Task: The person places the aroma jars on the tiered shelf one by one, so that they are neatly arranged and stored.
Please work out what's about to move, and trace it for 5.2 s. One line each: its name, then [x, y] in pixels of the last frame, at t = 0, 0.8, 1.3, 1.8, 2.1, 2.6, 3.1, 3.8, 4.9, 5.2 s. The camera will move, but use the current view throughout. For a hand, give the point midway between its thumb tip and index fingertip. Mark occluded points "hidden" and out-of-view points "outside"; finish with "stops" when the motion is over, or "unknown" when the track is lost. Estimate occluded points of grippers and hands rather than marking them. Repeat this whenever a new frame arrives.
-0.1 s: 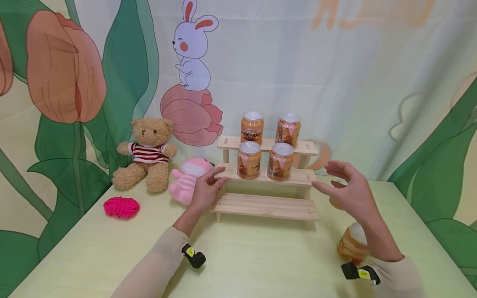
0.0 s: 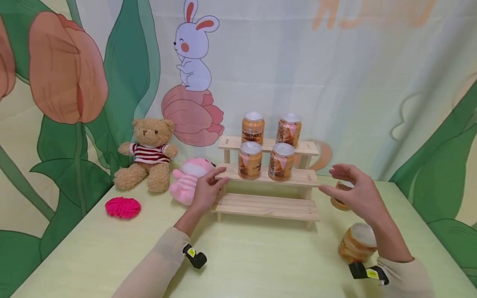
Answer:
orange aroma jar with silver lid: [357, 243] [357, 243] [357, 243] [357, 235] [359, 234] [357, 220] [342, 207] [298, 201] [251, 194] [250, 193]
right hand: [318, 174] [335, 212] [345, 228] [346, 226] [347, 223] [349, 208] [333, 197] [291, 189] [246, 185] [246, 184]

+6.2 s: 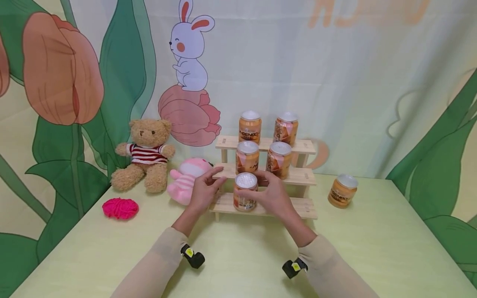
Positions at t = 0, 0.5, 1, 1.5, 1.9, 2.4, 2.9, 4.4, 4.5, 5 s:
orange aroma jar with silver lid: [342, 191] [342, 191] [342, 191] [342, 191] [342, 191] [341, 191] [342, 191] [336, 180] [332, 180] [311, 186]
right hand: [244, 180] [269, 177] [305, 162] [329, 164] [337, 170] [336, 178] [335, 177] [330, 169] [326, 170] [306, 176]

